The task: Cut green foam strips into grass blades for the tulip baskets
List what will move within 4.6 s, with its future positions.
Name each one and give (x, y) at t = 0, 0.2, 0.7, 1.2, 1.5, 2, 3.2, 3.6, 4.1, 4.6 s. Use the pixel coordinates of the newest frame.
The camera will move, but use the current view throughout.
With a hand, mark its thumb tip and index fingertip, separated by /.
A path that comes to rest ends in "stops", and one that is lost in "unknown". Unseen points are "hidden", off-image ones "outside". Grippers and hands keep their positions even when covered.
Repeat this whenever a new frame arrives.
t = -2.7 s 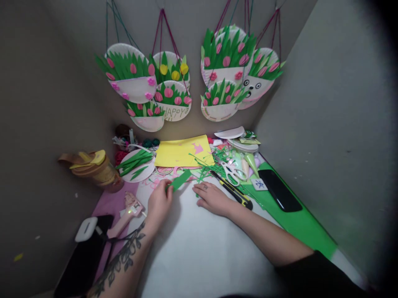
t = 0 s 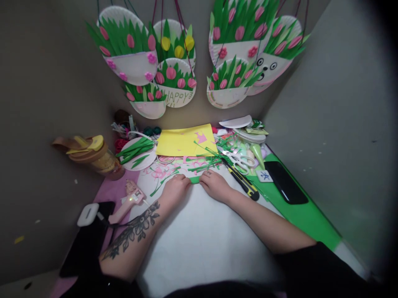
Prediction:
left hand: (189, 184)/(190, 185) (186, 182)/(188, 185) (183, 181)/(184, 185) (182, 179)/(182, 182) (181, 180)/(181, 182) (177, 181)/(176, 182) (178, 188)/(177, 191) (163, 180)/(168, 175) (187, 188)/(188, 188) (173, 182)/(182, 176)
right hand: (201, 180)/(200, 182) (202, 179)/(201, 181) (202, 176)/(202, 178) (201, 176)/(202, 176) (204, 176)/(204, 175) (211, 174)/(211, 173) (212, 181)/(209, 182) (222, 173)/(216, 173) (203, 183)/(201, 183) (224, 173)/(215, 169)

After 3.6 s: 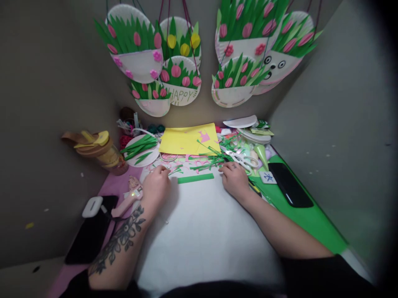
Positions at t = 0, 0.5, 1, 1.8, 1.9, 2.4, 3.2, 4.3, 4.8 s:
left hand: (165, 177)/(170, 173) (189, 186)/(190, 186) (175, 180)/(184, 174) (185, 184)/(186, 185) (186, 183)/(187, 184) (188, 182)/(188, 184) (187, 179)/(186, 182) (177, 187)/(177, 192) (187, 184)/(188, 186)
right hand: (224, 173)/(218, 173) (205, 182)/(203, 183) (226, 173)/(217, 168) (205, 181)/(204, 181) (205, 180)/(203, 180) (209, 179)/(208, 181) (209, 176)/(208, 177) (217, 181)/(215, 182) (205, 183)/(202, 183)

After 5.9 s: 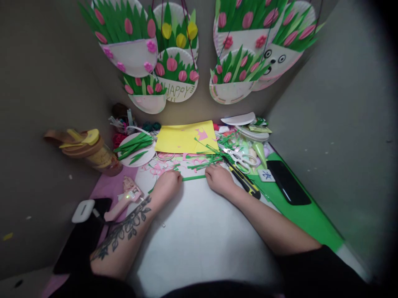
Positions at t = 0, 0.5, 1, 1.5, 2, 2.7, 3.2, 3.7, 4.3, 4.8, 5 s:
green foam strip: (194, 177) (193, 177) (193, 178) (193, 177) (195, 177) (212, 169) (211, 175) (212, 174) (189, 170) (188, 175) (190, 177)
left hand: (178, 178)/(179, 183) (175, 177)/(176, 178) (185, 183)/(185, 182) (171, 180)/(173, 182) (178, 181)/(180, 180) (199, 186)/(195, 195) (200, 189)/(196, 197) (198, 187)/(194, 195) (172, 163)/(171, 166) (199, 183)/(192, 190) (189, 174)/(183, 184)
right hand: (208, 173)/(207, 176) (210, 173)/(208, 172) (204, 181)/(197, 179) (218, 175)/(213, 175) (211, 174)/(211, 176) (201, 181)/(206, 186) (217, 165)/(223, 171) (226, 159)/(228, 162) (208, 182)/(212, 183) (200, 190)/(206, 194) (200, 192)/(208, 196)

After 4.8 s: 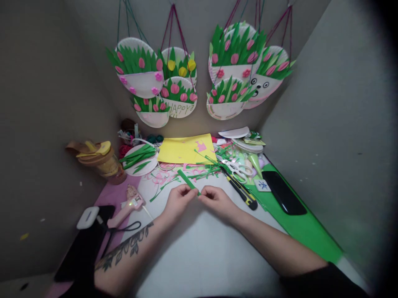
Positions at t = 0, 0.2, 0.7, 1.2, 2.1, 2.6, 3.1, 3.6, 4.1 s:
green foam strip: (188, 182) (190, 184) (191, 182) (179, 175) (176, 179) (186, 184) (194, 191) (189, 188) (187, 190)
black and yellow utility knife: (241, 190) (241, 190) (241, 190) (241, 190) (241, 190) (241, 190) (241, 190) (241, 190) (249, 188)
left hand: (198, 190)/(192, 197) (189, 181)/(184, 191) (189, 181)/(185, 182) (182, 174)/(178, 182) (181, 174)/(179, 176) (195, 187)/(192, 182) (191, 195)/(192, 195) (185, 191)/(186, 191) (185, 192)/(185, 193)
right hand: (199, 197)/(205, 201) (199, 198)/(207, 203) (200, 196)/(207, 201) (209, 187)/(212, 192) (231, 183)/(237, 177) (204, 192)/(203, 190) (207, 190)/(203, 193) (227, 182)/(231, 176) (240, 183)/(239, 174)

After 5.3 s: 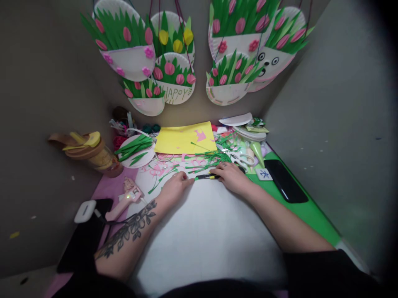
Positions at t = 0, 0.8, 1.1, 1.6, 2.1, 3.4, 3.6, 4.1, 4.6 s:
left hand: (188, 184)/(194, 180) (191, 183)/(189, 180) (190, 182)/(190, 181) (184, 180)/(187, 178) (191, 183)/(189, 185) (185, 182)/(184, 184) (184, 181)/(184, 184) (182, 181)/(188, 179) unknown

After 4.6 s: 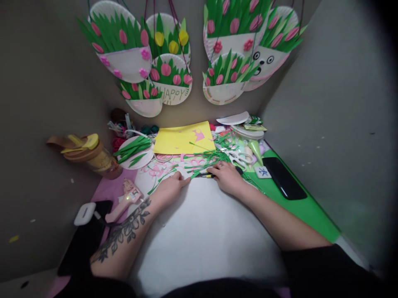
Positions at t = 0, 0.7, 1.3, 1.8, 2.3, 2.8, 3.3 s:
black and yellow utility knife: (216, 174) (215, 176) (213, 178) (208, 182) (204, 185) (195, 191) (221, 175)
right hand: (215, 175)/(207, 171) (214, 177)/(205, 173) (212, 180)/(202, 175) (207, 183)/(198, 180) (202, 187)/(192, 183) (193, 194)/(182, 190) (220, 178)/(214, 168)

